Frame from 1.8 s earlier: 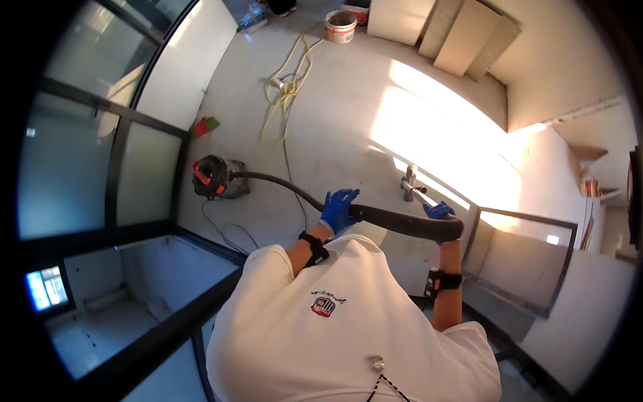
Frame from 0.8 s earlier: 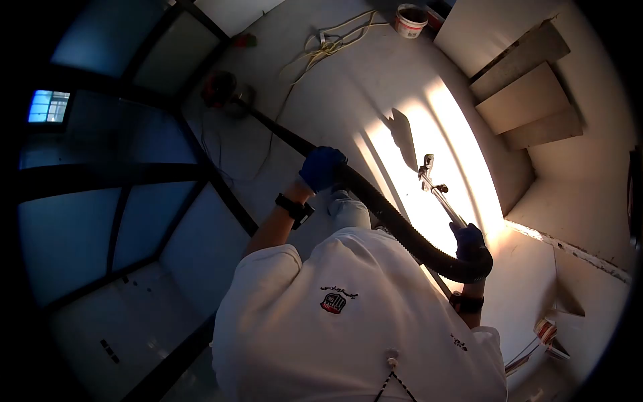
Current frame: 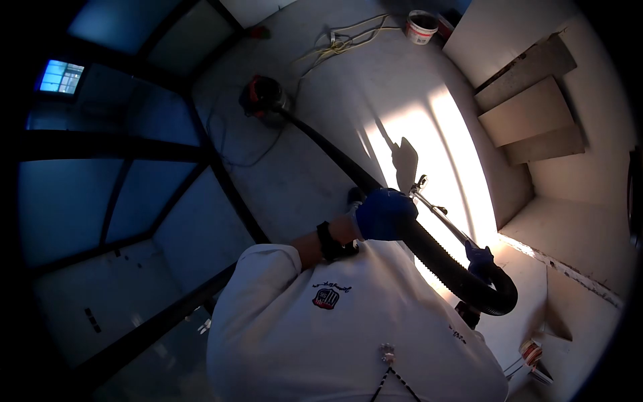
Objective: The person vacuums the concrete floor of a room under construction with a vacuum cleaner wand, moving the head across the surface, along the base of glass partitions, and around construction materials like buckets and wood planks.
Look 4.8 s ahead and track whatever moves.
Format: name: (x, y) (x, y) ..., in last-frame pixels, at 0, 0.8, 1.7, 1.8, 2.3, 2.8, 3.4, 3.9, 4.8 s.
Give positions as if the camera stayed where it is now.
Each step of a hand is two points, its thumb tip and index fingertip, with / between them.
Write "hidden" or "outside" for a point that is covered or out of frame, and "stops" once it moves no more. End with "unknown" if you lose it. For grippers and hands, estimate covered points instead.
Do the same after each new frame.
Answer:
metal vacuum wand with floor head: (444, 219) (507, 214) (478, 211) (472, 205) (450, 169) (424, 106) (396, 93) (405, 137) (414, 122)
black ribbed vacuum hose: (402, 223) (475, 237) (434, 209) (424, 198) (402, 174) (426, 130) (417, 114) (400, 130) (409, 129)
vacuum canister with orange handle: (263, 99) (308, 105) (311, 127) (307, 126) (303, 124) (303, 124) (303, 124) (303, 122) (316, 173)
left hand: (409, 223)/(412, 215) (512, 242)/(512, 231) (426, 200)/(426, 191) (414, 195)/(413, 184) (354, 175)/(348, 166) (380, 147)/(370, 138) (369, 161)/(359, 158) (303, 114)/(295, 118) (317, 172)/(316, 177)
right hand: (463, 227)/(457, 222) (518, 235)/(519, 228) (496, 219)/(501, 227) (492, 215)/(496, 224) (474, 180)/(456, 184) (454, 127)/(449, 133) (429, 114)/(433, 115) (451, 195)/(454, 191) (474, 156)/(475, 154)

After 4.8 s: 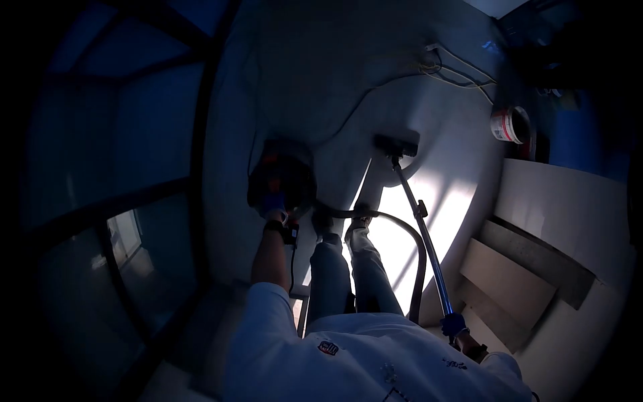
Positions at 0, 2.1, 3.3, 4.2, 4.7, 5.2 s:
metal vacuum wand with floor head: (423, 231) (376, 384) outside outside outside outside
black ribbed vacuum hose: (412, 231) (362, 386) outside outside outside outside
vacuum canister with orange handle: (282, 179) (283, 238) (283, 238) outside outside outside
left hand: (282, 190)/(277, 192) outside outside outside outside outside
right hand: (441, 317)/(444, 317) (380, 377)/(378, 376) outside outside outside outside

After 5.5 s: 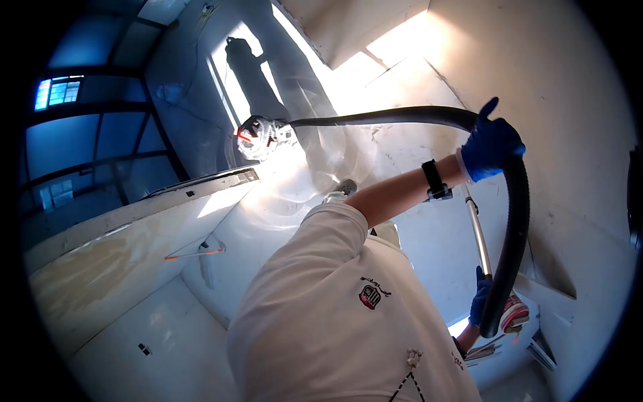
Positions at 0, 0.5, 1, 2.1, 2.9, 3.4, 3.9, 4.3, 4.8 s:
metal vacuum wand with floor head: (478, 236) (431, 313) (398, 369) (423, 380) (415, 386) (433, 384) (428, 388) (437, 389) (443, 377)
black ribbed vacuum hose: (452, 117) (456, 250) (415, 321) (427, 355) (420, 384) (433, 379) (420, 378) (434, 382) (434, 356)
vacuum canister with orange handle: (262, 138) (344, 172) (383, 137) stops
left hand: (517, 154)/(515, 155) (470, 323)/(479, 320) (404, 344)/(406, 347) (408, 373)/(418, 372) (401, 390)/(407, 387) (419, 386)/(424, 382) (414, 390)/(419, 386) (416, 396)/(421, 391) (419, 381)/(424, 377)
right hand: (502, 285)/(479, 264) (447, 352)/(444, 340) (387, 387)/(388, 381) (422, 369)/(420, 368) (414, 379)/(410, 374) (430, 377)/(426, 372) (428, 380)/(427, 375) (429, 380)/(427, 376) (434, 371)/(432, 371)

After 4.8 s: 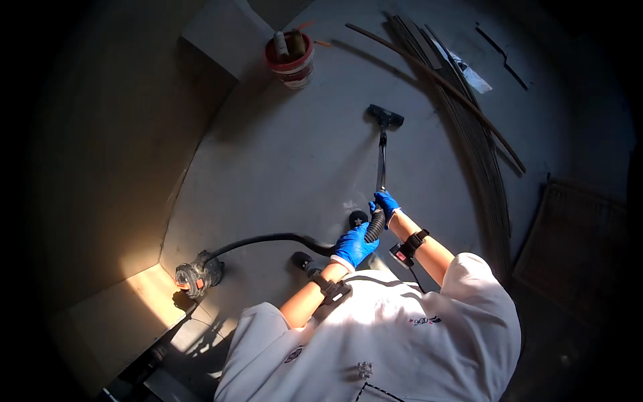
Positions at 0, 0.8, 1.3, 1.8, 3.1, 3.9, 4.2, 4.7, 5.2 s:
metal vacuum wand with floor head: (382, 163) (294, 219) (265, 251) (244, 224) (373, 35) (398, 30) (390, 30) (355, 9) (388, 18)
black ribbed vacuum hose: (291, 237) (239, 267) (234, 263) (246, 253) (343, 77) (375, 40) (365, 46) (332, 37) (364, 45)
vacuum canister with orange handle: (199, 275) (199, 275) (199, 275) (199, 275) hidden (272, 182) stops
left hand: (378, 232)/(374, 222) (266, 280)/(238, 249) (261, 269)/(245, 261) (245, 237)/(261, 237) unknown
right hand: (383, 187)/(385, 189) (318, 201)/(317, 212) (270, 207)/(275, 229) (293, 247)/(299, 243) (397, 39)/(398, 42) (435, 41)/(432, 45) (407, 39)/(406, 42) (369, 23)/(369, 25) (413, 23)/(413, 27)

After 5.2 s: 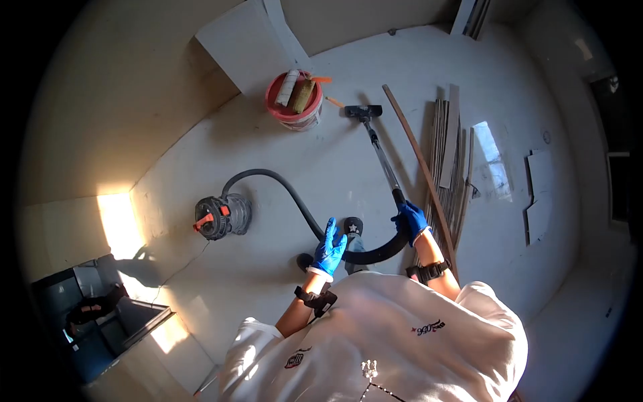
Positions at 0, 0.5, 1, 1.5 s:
metal vacuum wand with floor head: (382, 158) (377, 137) (400, 124) (425, 45)
black ribbed vacuum hose: (299, 204) (294, 161) (312, 163) (349, 87)
left hand: (346, 233)/(335, 212) (291, 277)/(263, 248) (397, 196)/(385, 166) (436, 89)/(428, 82)
right hand: (404, 191)/(401, 194) (385, 160)/(385, 166) (401, 143)/(399, 148) (440, 57)/(437, 64)

